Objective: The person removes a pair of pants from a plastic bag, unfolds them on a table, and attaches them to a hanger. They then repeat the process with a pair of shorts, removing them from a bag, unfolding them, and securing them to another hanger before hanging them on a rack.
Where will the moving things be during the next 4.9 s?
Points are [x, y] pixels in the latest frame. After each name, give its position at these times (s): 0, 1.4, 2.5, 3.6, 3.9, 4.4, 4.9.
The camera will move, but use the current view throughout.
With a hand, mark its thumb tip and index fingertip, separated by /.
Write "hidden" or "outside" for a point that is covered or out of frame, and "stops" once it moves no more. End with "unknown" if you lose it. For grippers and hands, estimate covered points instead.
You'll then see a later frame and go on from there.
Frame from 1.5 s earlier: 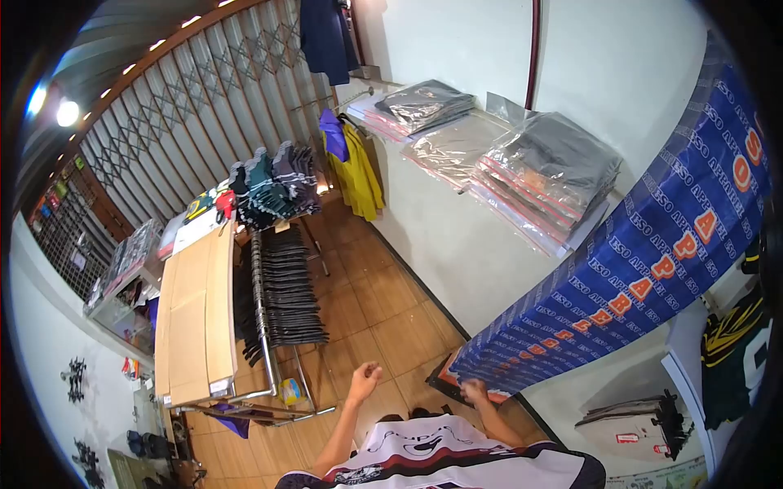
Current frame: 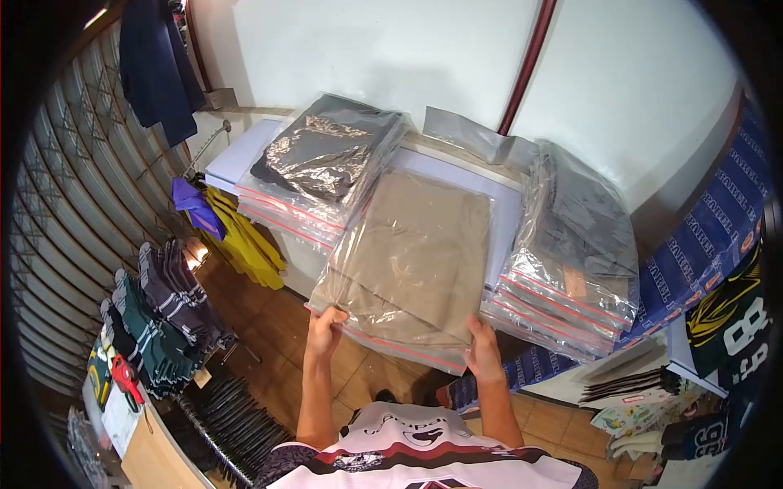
khaki pants: [410, 259] outside outside outside stops
clear plastic zip bag: [407, 267] outside hidden outside outside outside outside
left hand: [339, 312]/[338, 295] outside unknown
right hand: [467, 321]/[458, 313] outside outside outside outside outside outside

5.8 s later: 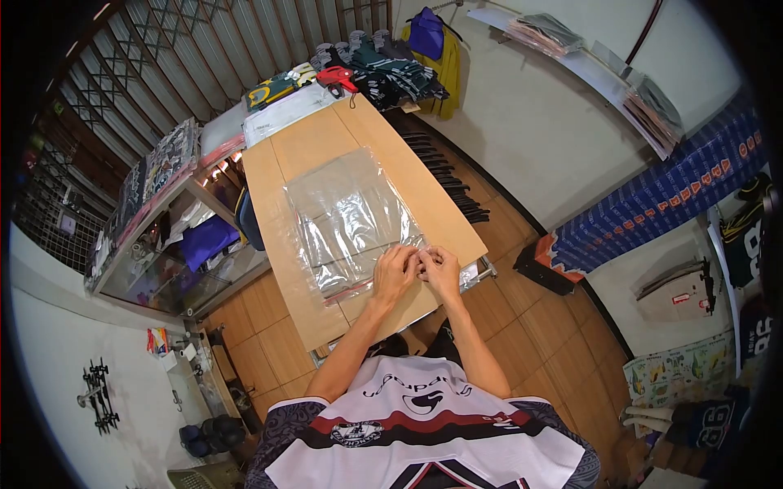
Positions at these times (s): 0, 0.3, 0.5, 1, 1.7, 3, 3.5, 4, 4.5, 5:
khaki pants: [349, 220] [349, 220] [349, 220] [349, 220] [349, 220] [349, 220] [352, 219] [357, 228] [367, 263] [370, 266]
left hand: [416, 257]/[415, 251] [416, 255]/[415, 252] [417, 253]/[415, 252] [408, 260]/[406, 251] [383, 279]/[378, 267] [323, 263]/[313, 253] [318, 223]/[300, 208] [313, 195]/[291, 188] [313, 199]/[291, 189] [288, 184]/[287, 188]
right hand: [423, 252]/[421, 253] [424, 252]/[423, 257] [425, 252]/[425, 258] [421, 255]/[424, 260] [405, 266]/[410, 269] [380, 282]/[387, 286] [363, 287]/[362, 281] [367, 291]/[369, 285] [378, 333]/[375, 325] [375, 311]/[381, 284]

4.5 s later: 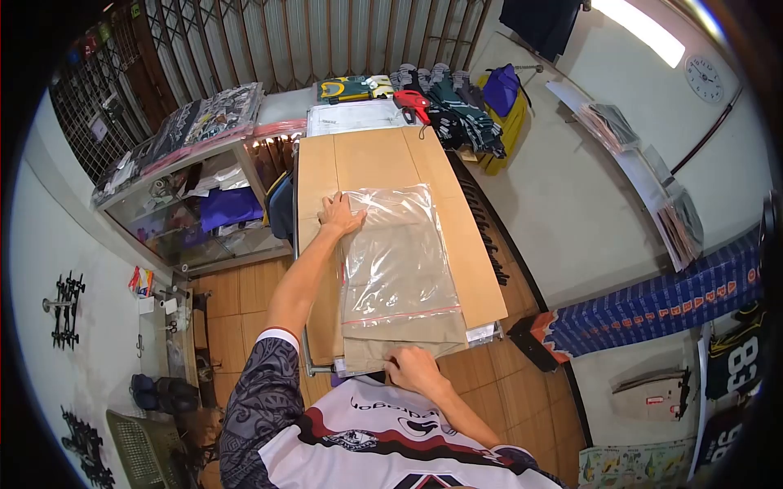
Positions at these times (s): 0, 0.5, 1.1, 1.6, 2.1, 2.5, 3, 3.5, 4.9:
clear plastic zip bag: [395, 254] [392, 252] [388, 162] [309, 161] [199, 373] [137, 373] [129, 283] [153, 194] [283, 79]
left hand: [364, 214]/[344, 196] [341, 189]/[338, 192] [352, 84]/[354, 86] [208, 82]/[221, 88] [101, 343]/[111, 336] [100, 351]/[106, 350] [113, 271]/[119, 272] [147, 196]/[151, 194] [270, 63]/[272, 66]
right hand: [393, 363]/[392, 354] [395, 342]/[410, 318] [395, 328]/[416, 301] [395, 329]/[418, 302] [277, 332]/[261, 334] [209, 325]/[208, 326] [193, 240]/[193, 245] [218, 168]/[219, 171] [322, 53]/[326, 55]

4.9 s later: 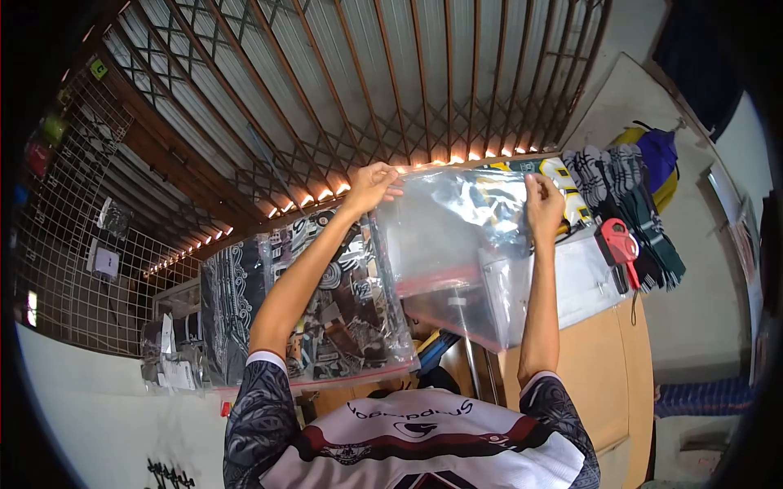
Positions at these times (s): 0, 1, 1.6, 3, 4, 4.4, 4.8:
clear plastic zip bag: [462, 251] [428, 217] [423, 220] [433, 243] stops
left hand: [395, 172]/[398, 175] [387, 175]/[379, 163] [415, 298]/[414, 262] [397, 466]/[413, 442] outside outside outside
right hand: [530, 180]/[533, 179] [430, 250]/[436, 229] [448, 257]/[454, 236] [445, 427]/[452, 422] outside outside outside

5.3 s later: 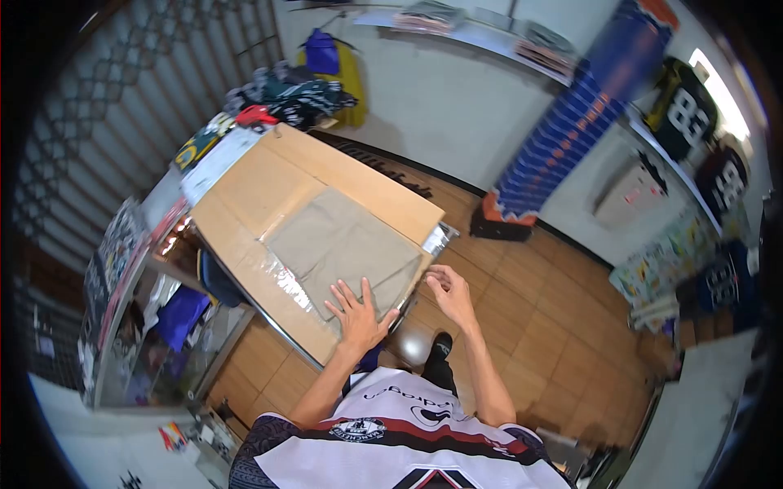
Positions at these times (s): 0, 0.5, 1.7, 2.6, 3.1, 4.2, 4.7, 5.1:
khaki pants: [345, 254] [341, 256] [314, 236] [307, 225] [324, 251] stops
left hand: [396, 311]/[360, 281] [390, 273]/[357, 272] [299, 235]/[280, 237] [296, 223]/[289, 214] [375, 303]/[367, 285] [388, 301]/[359, 296] [382, 465]/[370, 462] outside
right hand: [431, 279]/[432, 269] [365, 217]/[358, 206] [352, 243]/[345, 215] [342, 238]/[338, 211] [444, 206]/[442, 201] [376, 270]/[368, 244] [322, 420]/[299, 404] outside

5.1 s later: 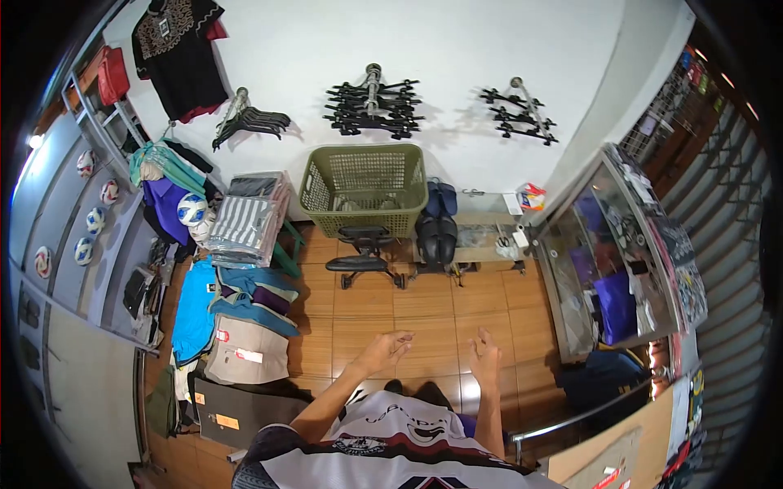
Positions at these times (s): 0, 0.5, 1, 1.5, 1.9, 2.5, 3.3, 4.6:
black clip hanger: [372, 127] [372, 127] [372, 127] [370, 124] [372, 123] [409, 230] [493, 485] outside
left hand: [409, 346]/[411, 335] [398, 255]/[398, 248] [345, 151]/[342, 149] [333, 121]/[334, 126] [333, 119]/[334, 125] [370, 198]/[368, 202] [518, 438]/[523, 435] [619, 455]/[619, 445]
right hand: [472, 342]/[482, 329] [444, 232]/[445, 227] [416, 140]/[423, 142] [417, 126]/[417, 130] [418, 123]/[417, 126] [455, 259]/[456, 263] outside outside

